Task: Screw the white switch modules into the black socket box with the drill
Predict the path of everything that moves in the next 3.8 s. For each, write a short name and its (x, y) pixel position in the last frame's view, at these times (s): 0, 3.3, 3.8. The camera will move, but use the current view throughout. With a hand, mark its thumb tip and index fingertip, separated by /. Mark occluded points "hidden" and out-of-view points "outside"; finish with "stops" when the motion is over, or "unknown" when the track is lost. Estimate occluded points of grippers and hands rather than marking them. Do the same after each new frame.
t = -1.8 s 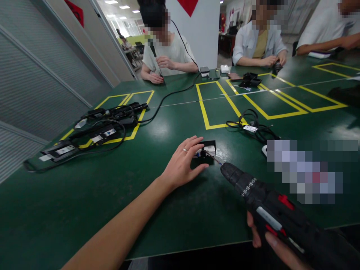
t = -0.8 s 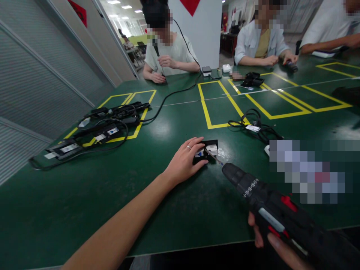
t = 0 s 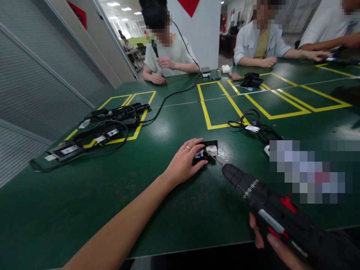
right hand: (262, 226)/(256, 228) (263, 232)/(252, 228) (257, 239)/(250, 227)

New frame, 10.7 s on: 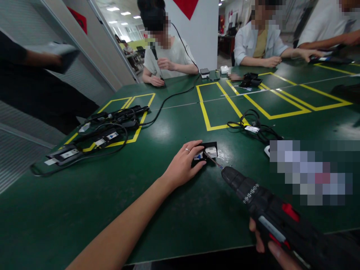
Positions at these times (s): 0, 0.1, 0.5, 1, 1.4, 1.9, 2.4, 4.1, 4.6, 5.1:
black and red cordless drill: (282, 221) (282, 220) (282, 220) (282, 220) (282, 220) (282, 220) (283, 220) (268, 238) (276, 230) (287, 221)
left hand: (205, 162)/(206, 149) (204, 162)/(206, 149) (204, 161)/(206, 149) (204, 161)/(207, 149) (204, 161)/(207, 149) (204, 161)/(207, 149) (204, 161)/(208, 149) (200, 159)/(207, 148) (196, 158)/(205, 147) (194, 155)/(200, 147)

